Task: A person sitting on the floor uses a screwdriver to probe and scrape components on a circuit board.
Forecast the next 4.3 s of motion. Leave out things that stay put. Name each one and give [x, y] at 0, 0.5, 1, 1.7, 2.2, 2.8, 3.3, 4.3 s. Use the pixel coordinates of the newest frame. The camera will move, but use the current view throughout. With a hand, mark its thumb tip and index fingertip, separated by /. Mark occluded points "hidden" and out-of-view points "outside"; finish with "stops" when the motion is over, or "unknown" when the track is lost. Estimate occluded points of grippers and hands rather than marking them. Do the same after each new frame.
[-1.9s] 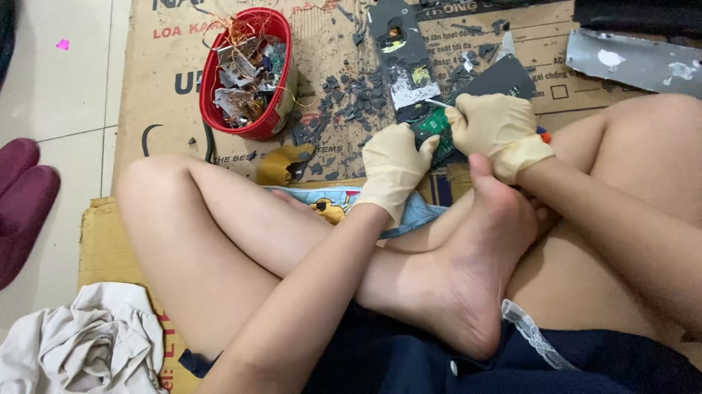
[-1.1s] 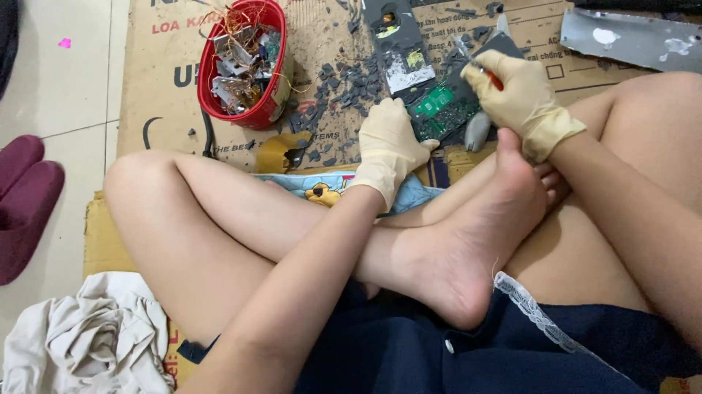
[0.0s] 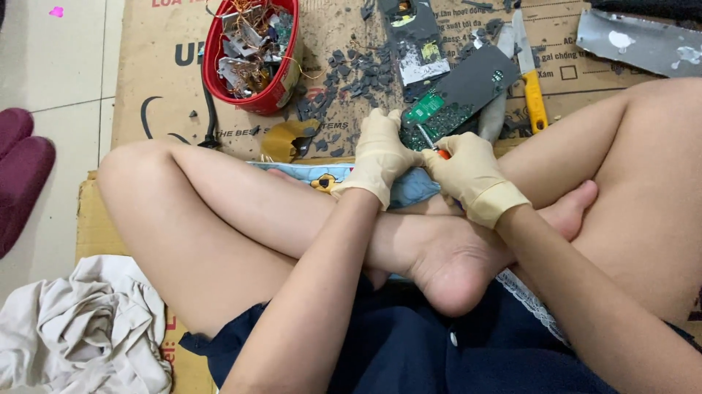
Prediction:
screwdriver with orange and blue handle: [443, 154] [439, 159] [443, 162] [431, 157] [421, 143] [441, 163] [436, 156] [441, 166]
left hand: [423, 163]/[400, 119] [420, 164]/[400, 117] [421, 163]/[407, 119] [419, 165]/[405, 119] [419, 156]/[409, 117] [422, 167]/[408, 115] [419, 166]/[410, 121] [420, 129]/[412, 120]

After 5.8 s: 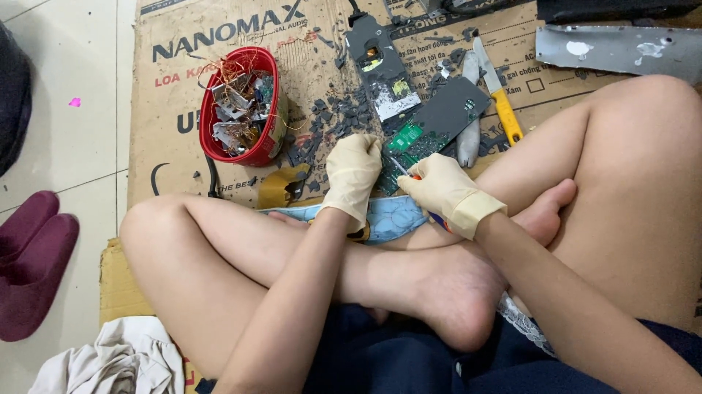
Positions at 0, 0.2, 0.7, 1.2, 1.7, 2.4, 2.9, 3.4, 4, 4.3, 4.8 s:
screwdriver with orange and blue handle: [416, 178] [415, 178] [415, 179] [416, 179] [415, 180] [426, 164] [451, 131] [441, 134] [412, 179] stops
left hand: [378, 143]/[381, 142] [374, 140]/[375, 136] [375, 138]/[370, 129] [376, 139]/[375, 134] [365, 139]/[369, 140] [350, 169]/[344, 162] [388, 184]/[365, 160] [369, 151]/[352, 160] [372, 162]/[364, 162] [383, 167]/[359, 164] [365, 150]/[370, 159]
right hand: [405, 179]/[412, 175] [404, 179]/[411, 176] [402, 179]/[410, 174] [403, 179]/[409, 176] [403, 180]/[411, 175] [414, 160]/[417, 157] [424, 126]/[426, 123] [423, 142]/[433, 140] [394, 180]/[408, 194] [402, 177]/[413, 185] [398, 177]/[411, 181]

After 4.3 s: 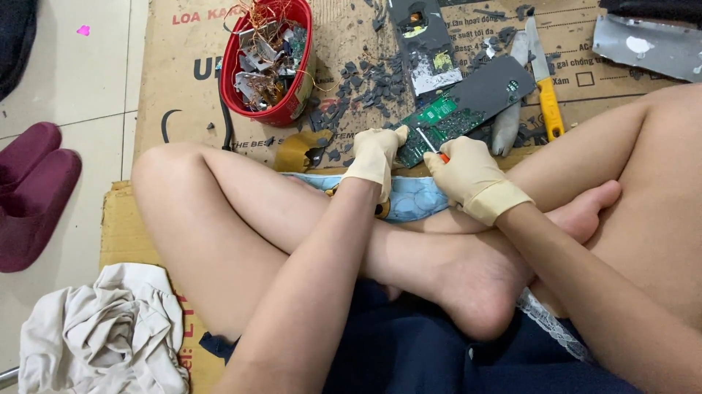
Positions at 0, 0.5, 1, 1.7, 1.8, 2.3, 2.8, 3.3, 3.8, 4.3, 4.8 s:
screwdriver with orange and blue handle: [443, 158] [442, 155] [429, 144] [417, 141] [412, 143] [420, 143] [461, 162] [513, 143] [515, 158] [487, 166] [488, 164]
left hand: [402, 143]/[379, 137] [384, 123]/[388, 134] [381, 128]/[387, 139] [402, 132]/[393, 136] [403, 129]/[394, 134] [404, 128]/[392, 132] [414, 130]/[400, 131] [410, 126]/[384, 126] [409, 125]/[381, 124] [407, 128]/[394, 133] [408, 130]/[394, 134]
right hand: [429, 156]/[437, 166] [426, 154]/[436, 161] [423, 150]/[442, 148] [415, 147]/[421, 154] [415, 152]/[418, 158] [420, 157]/[422, 162] [428, 136]/[435, 160] [512, 99]/[516, 159] [505, 121]/[512, 176] [464, 195]/[463, 191] [458, 191]/[455, 184]

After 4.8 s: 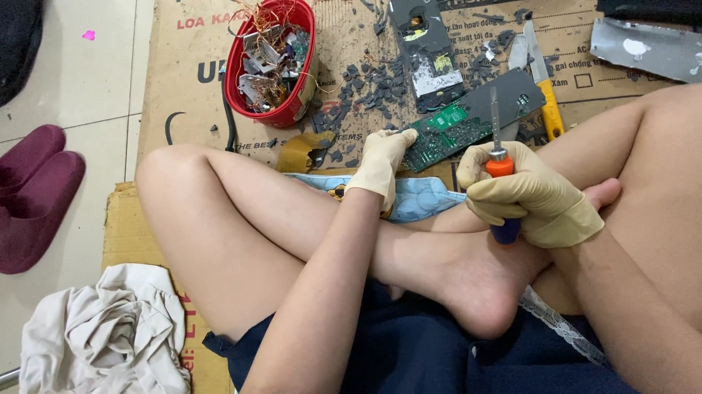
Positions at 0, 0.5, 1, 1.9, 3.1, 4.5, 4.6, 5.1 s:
screwdriver with orange and blue handle: [500, 166] [511, 160] [487, 159] [497, 162] [505, 148] [462, 150] [497, 116] [450, 149]
green circuit board with gray coating: [472, 118] [473, 118] [471, 116] [471, 116] [468, 117] [471, 111] [464, 112] [459, 111]
left hand: [414, 134]/[401, 138] [417, 130]/[394, 131] [417, 137]/[418, 126] [420, 145]/[424, 137] [390, 138]/[391, 139] [424, 126]/[409, 133] [417, 120]/[405, 135] [417, 138]/[396, 129]
right hand: [470, 193]/[467, 186] [472, 157]/[467, 168] [441, 165]/[435, 145] [450, 164]/[430, 143] [488, 158]/[508, 169] [460, 159]/[449, 130] [491, 129]/[494, 98] [454, 157]/[440, 131]

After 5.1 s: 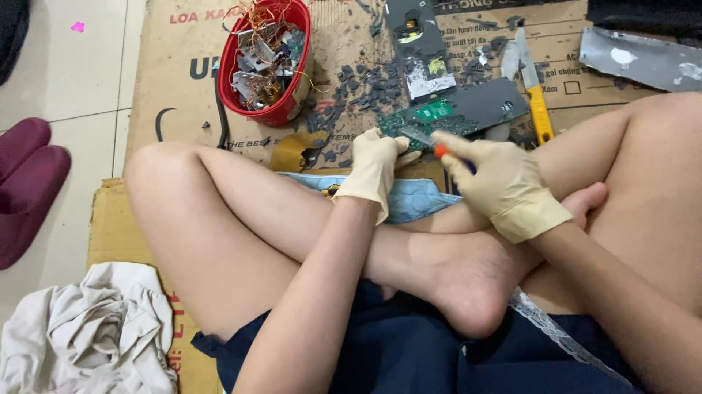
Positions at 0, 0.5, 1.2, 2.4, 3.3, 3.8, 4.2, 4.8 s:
screwdriver with orange and blue handle: [443, 151] [460, 137] [450, 152] [448, 155] [447, 153] [461, 139] [461, 148] [450, 148]
green circuit board with gray coating: [452, 114] [460, 109] [462, 109] [459, 103] [458, 102] [447, 100] stops
left hand: [411, 139]/[390, 131] [415, 133]/[391, 132] [415, 143]/[399, 141] [411, 138]/[400, 143] [423, 146]/[405, 148] [403, 134]/[390, 138] [417, 133]/[392, 138] [416, 133]/[394, 141]
right hand: [447, 159]/[434, 132] [465, 148]/[461, 118] [460, 170]/[444, 144] [451, 171]/[443, 145] [456, 168]/[443, 152] [462, 152]/[461, 123] [461, 161]/[457, 132] [450, 158]/[447, 138]

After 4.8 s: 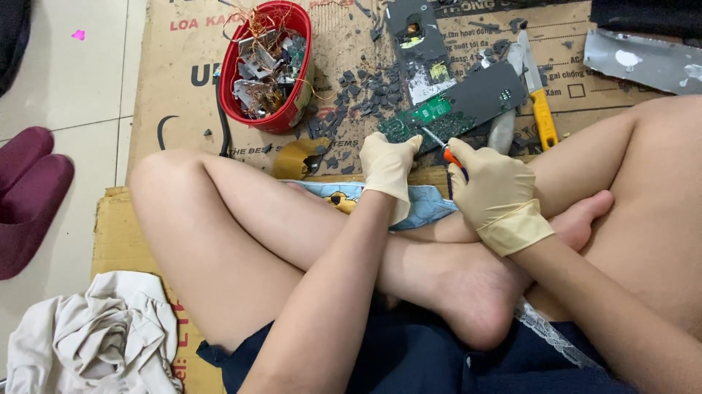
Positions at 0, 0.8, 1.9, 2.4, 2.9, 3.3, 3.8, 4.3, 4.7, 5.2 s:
screwdriver with orange and blue handle: [451, 156] [449, 154] [430, 116] [462, 163] [459, 154] [456, 152] [454, 154] [441, 153] [444, 124] [458, 151]
green circuit board with gray coating: [452, 108] [452, 108] [479, 127] [473, 125] [471, 122] [471, 118] [466, 116] [464, 117] [482, 139] [474, 129]
left hand: [417, 140]/[395, 148] [416, 139]/[397, 149] [431, 149]/[409, 146] [432, 143]/[396, 144] [430, 151]/[403, 147] [433, 147]/[406, 149] [427, 146]/[404, 148] [428, 150]/[402, 149] [433, 157]/[413, 147] [426, 142]/[404, 146]
right hand: [452, 167]/[448, 146] [447, 166]/[448, 146] [432, 128]/[438, 116] [463, 171]/[460, 147] [461, 164]/[458, 144] [450, 171]/[450, 150] [455, 165]/[453, 142] [444, 165]/[440, 149] [448, 137]/[446, 113] [462, 162]/[462, 140]

